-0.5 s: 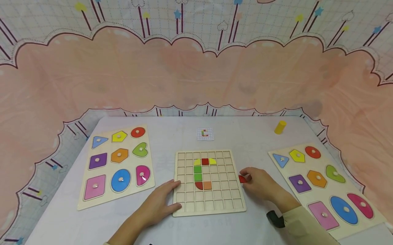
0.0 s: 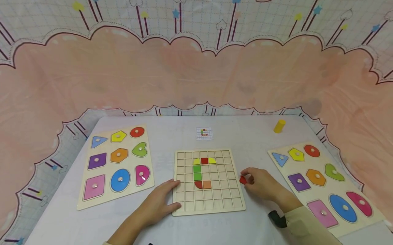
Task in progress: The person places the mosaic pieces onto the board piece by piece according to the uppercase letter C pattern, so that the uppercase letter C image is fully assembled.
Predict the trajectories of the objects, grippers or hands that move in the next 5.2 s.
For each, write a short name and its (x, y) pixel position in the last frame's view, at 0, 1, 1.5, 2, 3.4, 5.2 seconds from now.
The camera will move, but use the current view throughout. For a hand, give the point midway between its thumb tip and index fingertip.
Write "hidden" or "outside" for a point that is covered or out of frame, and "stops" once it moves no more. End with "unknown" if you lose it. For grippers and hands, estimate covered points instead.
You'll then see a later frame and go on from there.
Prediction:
red quarter-circle mosaic piece: (243, 180) (244, 182) (243, 182) (243, 182) (231, 179) hidden
right hand: (239, 181) (238, 182) (238, 182) (236, 182) (224, 180) unknown

